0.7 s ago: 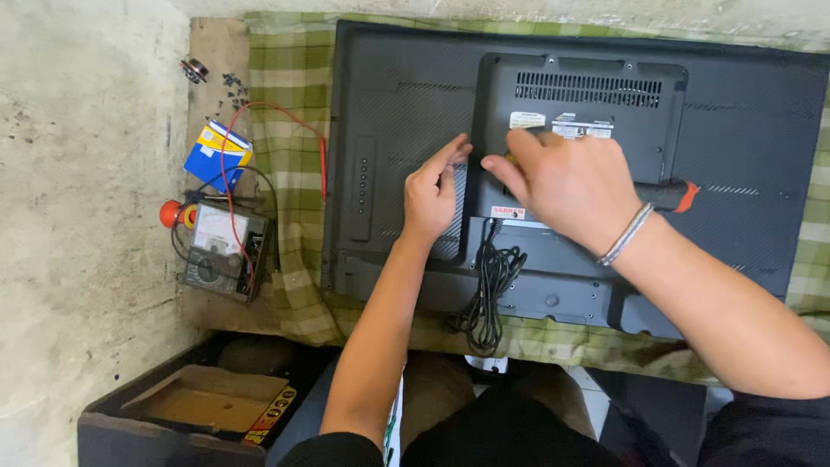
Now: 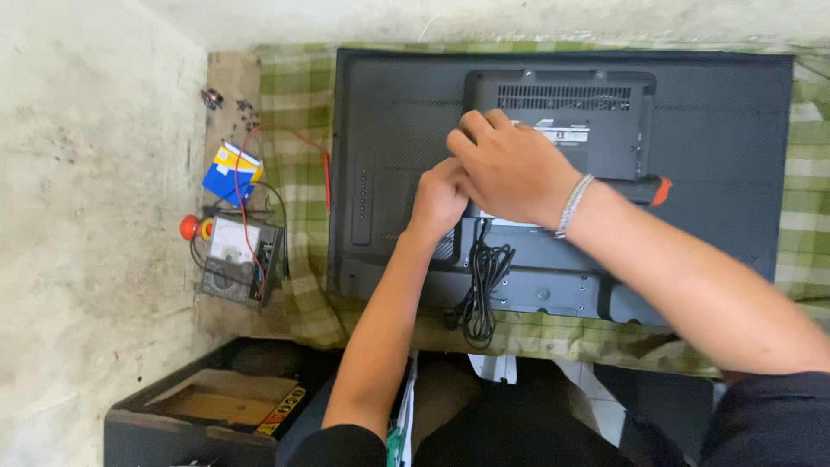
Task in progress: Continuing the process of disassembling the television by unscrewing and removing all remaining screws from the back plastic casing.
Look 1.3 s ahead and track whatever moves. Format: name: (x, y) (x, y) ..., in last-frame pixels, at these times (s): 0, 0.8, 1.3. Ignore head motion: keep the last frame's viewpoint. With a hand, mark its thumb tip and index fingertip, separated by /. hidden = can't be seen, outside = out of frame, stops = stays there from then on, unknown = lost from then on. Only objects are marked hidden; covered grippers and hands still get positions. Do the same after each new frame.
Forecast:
small screwdriver: (468, 177) (453, 190) (463, 181)
right hand: (463, 176)/(466, 149) (443, 164)/(476, 162) (472, 163)/(486, 153)

